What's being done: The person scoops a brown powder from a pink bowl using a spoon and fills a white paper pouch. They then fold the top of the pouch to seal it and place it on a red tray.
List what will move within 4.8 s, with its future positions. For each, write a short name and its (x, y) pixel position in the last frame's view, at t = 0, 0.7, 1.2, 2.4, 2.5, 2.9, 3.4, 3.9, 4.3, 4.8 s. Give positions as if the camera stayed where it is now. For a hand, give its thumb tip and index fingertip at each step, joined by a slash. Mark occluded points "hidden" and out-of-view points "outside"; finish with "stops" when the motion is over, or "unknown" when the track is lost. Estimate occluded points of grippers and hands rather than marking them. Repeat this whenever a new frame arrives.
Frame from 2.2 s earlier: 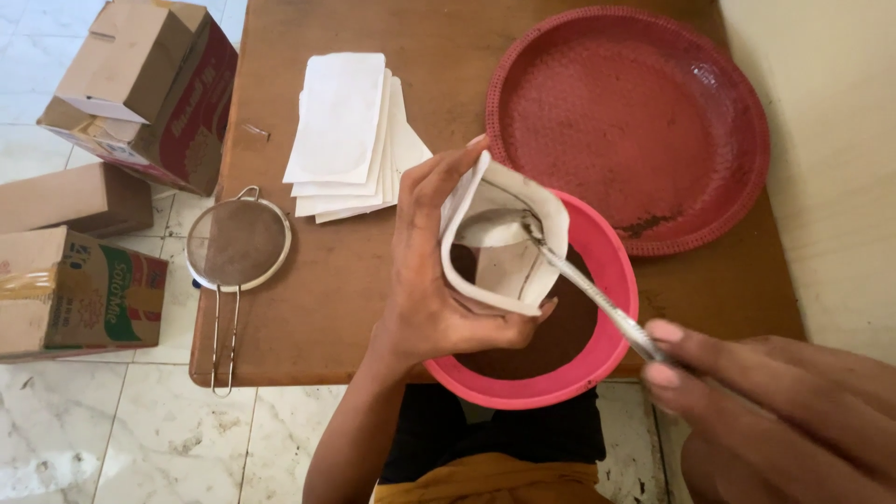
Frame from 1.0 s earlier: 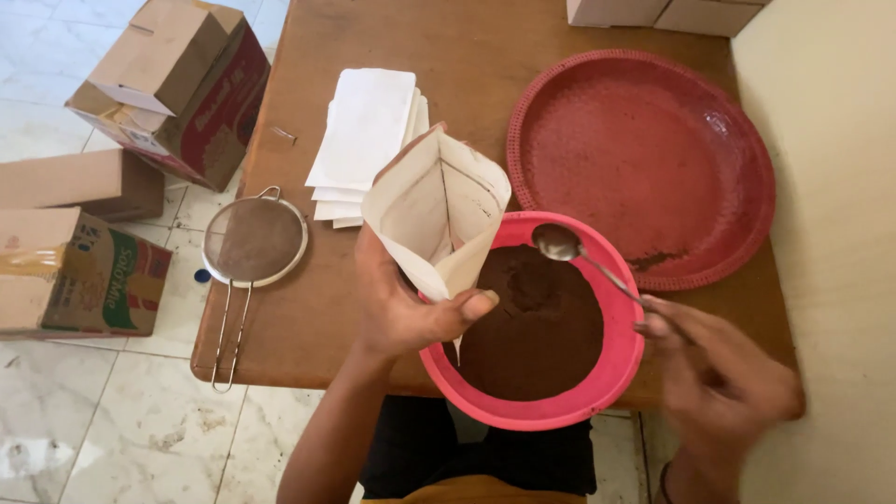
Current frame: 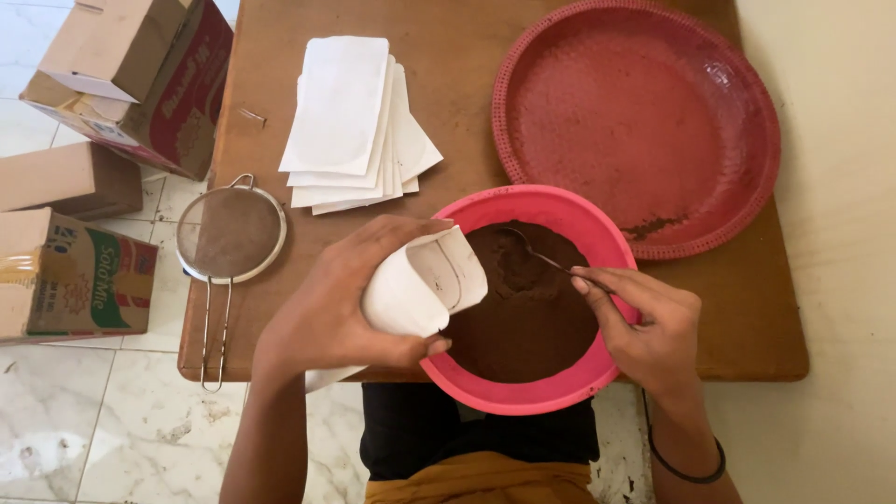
white paper pouch with window: (413, 287) (423, 288) (422, 288) (421, 274) (422, 274) (427, 276) (499, 262) (558, 246) (520, 269) (518, 287)
metal spoon: (557, 266) (558, 273) (553, 274) (603, 259) (603, 262) (601, 265) (652, 263) (641, 267) (579, 296) (555, 325)
left hand: (442, 347)/(448, 231) (449, 343)/(454, 235) (447, 347)/(442, 228) (478, 316)/(482, 217) (478, 316)/(484, 217) (485, 322)/(498, 218) (560, 327)/(580, 188) (578, 327)/(572, 157) (547, 336)/(513, 183) (548, 344)/(501, 203)
right hand: (579, 285)/(578, 273) (577, 276)/(574, 271) (586, 262)/(579, 260) (667, 236)/(665, 233) (666, 236)/(665, 234) (655, 237)/(649, 232) (716, 226)/(717, 216) (710, 219)/(722, 215) (611, 351)/(613, 320) (636, 461)/(590, 421)

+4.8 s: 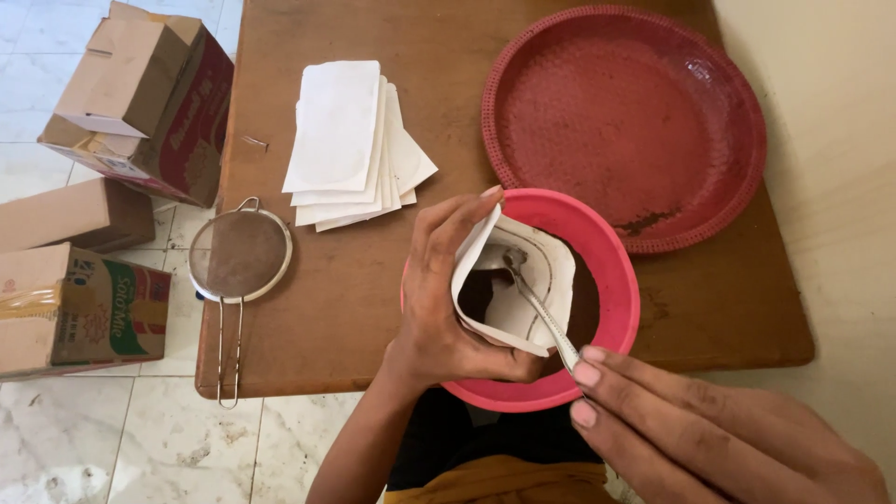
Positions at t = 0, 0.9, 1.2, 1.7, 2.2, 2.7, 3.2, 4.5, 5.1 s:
white paper pouch with window: (511, 283) (507, 268) (508, 272) (487, 322) (386, 262) (435, 194) (496, 147) (371, 160) (269, 303)
metal spoon: (543, 314) (588, 317) (580, 324) (623, 330) (595, 280) (583, 284) (583, 284) (572, 282) (569, 256)
left hand: (544, 337)/(488, 205) (541, 326)/(484, 187) (541, 329)/(484, 192) (518, 376)/(459, 248) (457, 320)/(342, 173) (374, 187)/(418, 48) (469, 111)/(479, 89) (435, 233)/(411, 207) (344, 329)/(332, 288)
right hand: (624, 433)/(580, 400) (689, 467)/(664, 441) (705, 501)/(648, 433) (793, 435)/(764, 391) (619, 296)/(622, 292) (614, 258)/(630, 222) (505, 231)/(502, 202) (608, 321)/(623, 315) (596, 261)/(591, 250)

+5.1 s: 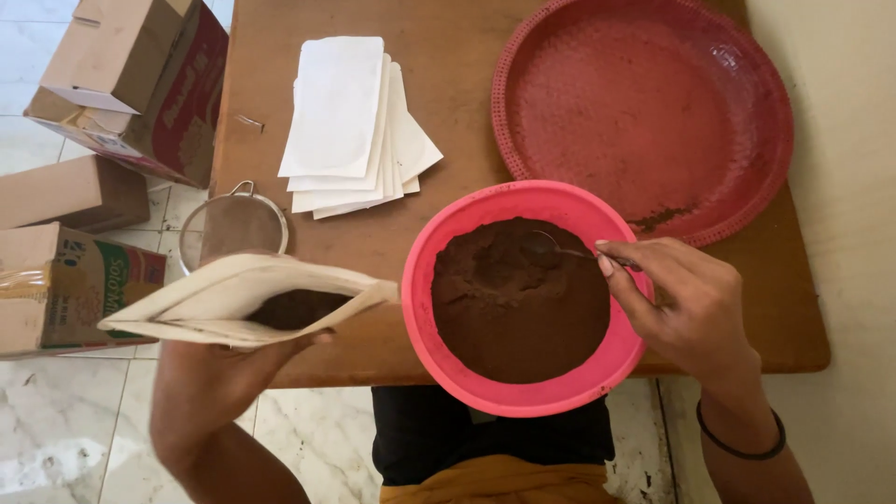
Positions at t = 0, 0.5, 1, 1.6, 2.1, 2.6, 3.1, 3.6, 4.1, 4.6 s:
white paper pouch with window: (252, 301) (356, 295) (364, 291) (412, 291) (407, 293) (426, 281) (460, 282) (580, 225) (513, 249) (506, 251)
metal spoon: (578, 255) (569, 256) (552, 260) (557, 278) (574, 270) (633, 254) (626, 266) (697, 264) (602, 298) (615, 289)
left hand: (333, 329)/(321, 285) (374, 333)/(299, 238) (436, 319)/(287, 258) (450, 345)/(439, 228) (443, 340)/(444, 227) (465, 333)/(481, 222) (505, 334)/(532, 216) (574, 313)/(579, 122) (530, 326)/(478, 154) (526, 327)/(475, 160)
right hand: (607, 261)/(602, 249) (599, 264)/(591, 260) (579, 259)/(576, 258) (589, 275)/(585, 273) (606, 252)/(596, 250) (676, 229)/(664, 230) (652, 238)/(643, 236) (749, 296)/(705, 268) (752, 442)/(658, 384) (777, 363)/(687, 356)

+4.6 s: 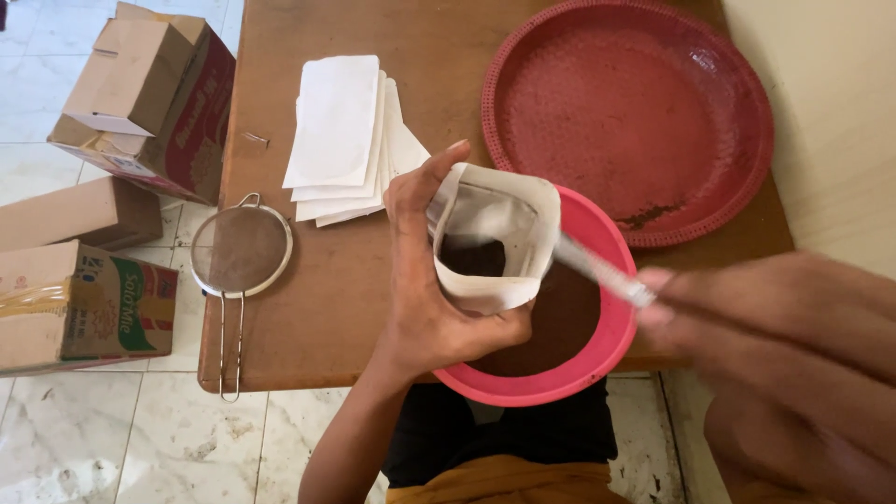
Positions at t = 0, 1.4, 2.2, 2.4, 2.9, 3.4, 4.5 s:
white paper pouch with window: (490, 238) (282, 301) (256, 376) (223, 429) (308, 471) (582, 352) (716, 263)
metal spoon: (574, 255) (568, 254) (438, 301) stops
pink bowl of brown powder: (522, 293) (522, 293) (453, 281) (434, 289) (370, 311) stops
left hand: (512, 309)/(458, 156) (345, 306)/(208, 239) outside/(236, 420) outside/(226, 442) outside/(273, 368) (665, 403)/(517, 302) (522, 431)/(529, 407)
right hand: (726, 320)/(645, 317) (592, 249)/(599, 234) (527, 257)/(552, 217) (507, 282)/(538, 237) (500, 335)/(517, 280) (580, 426)/(594, 428) (685, 345)/(698, 308)

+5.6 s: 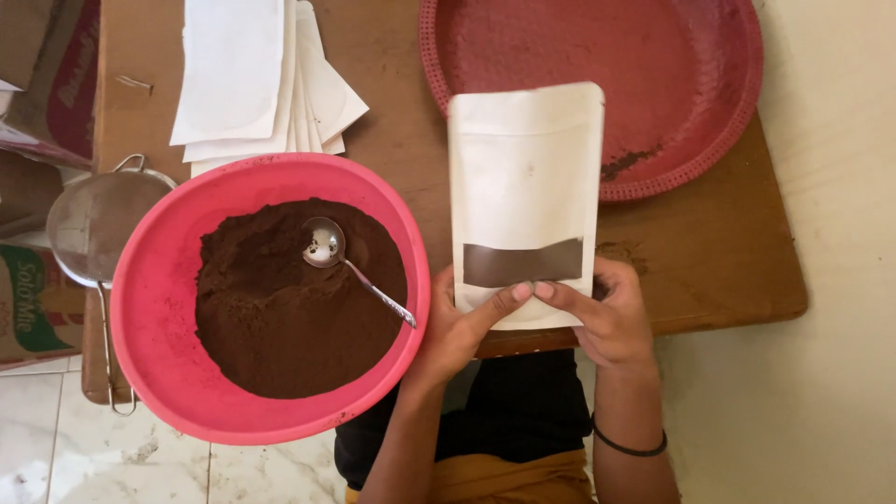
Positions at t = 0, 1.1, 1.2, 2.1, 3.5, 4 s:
white paper pouch with window: (525, 207) (513, 254) (521, 260) (516, 281) (522, 324) (519, 325)
left hand: (538, 289)/(516, 257) (539, 281)/(521, 262) (539, 285)/(524, 270) (539, 278)/(520, 279) (537, 276)/(515, 295) (539, 276)/(512, 301)
right hand: (537, 289)/(539, 260) (528, 293)/(537, 281) stops

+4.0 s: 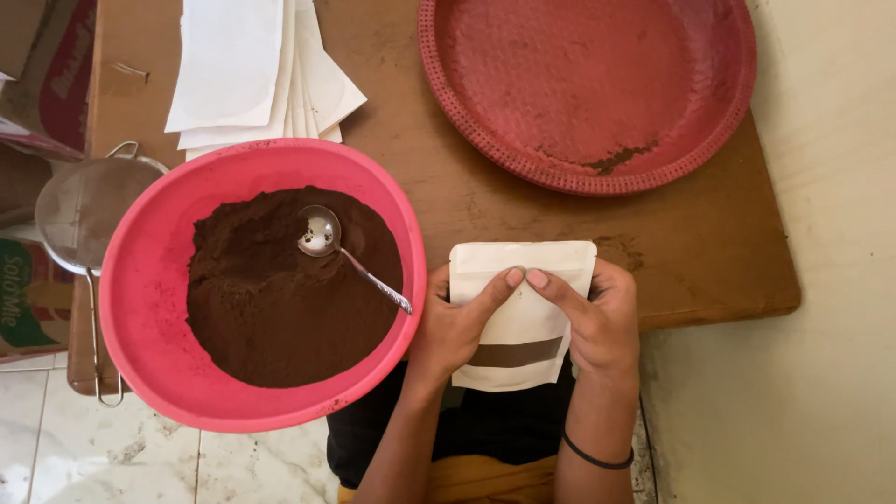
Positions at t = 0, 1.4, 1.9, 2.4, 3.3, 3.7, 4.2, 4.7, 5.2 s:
white paper pouch with window: (517, 314) (518, 303) (522, 302) (524, 301) (526, 300) stops
left hand: (537, 264)/(510, 289) (527, 265)/(508, 271) (526, 263)/(506, 263) (523, 261)/(504, 255) (515, 261)/(489, 246) (507, 256)/(490, 255) (494, 256)/(481, 261) (477, 254)/(471, 262) (528, 259)/(512, 264)
right hand: (527, 275)/(536, 266) (526, 269)/(538, 267) (534, 267)/(548, 271) (537, 265)/(549, 257) (550, 265)/(561, 249) (559, 261)/(566, 249) (561, 254)/(571, 242) (576, 251)/(576, 242) (553, 259)/(560, 251)

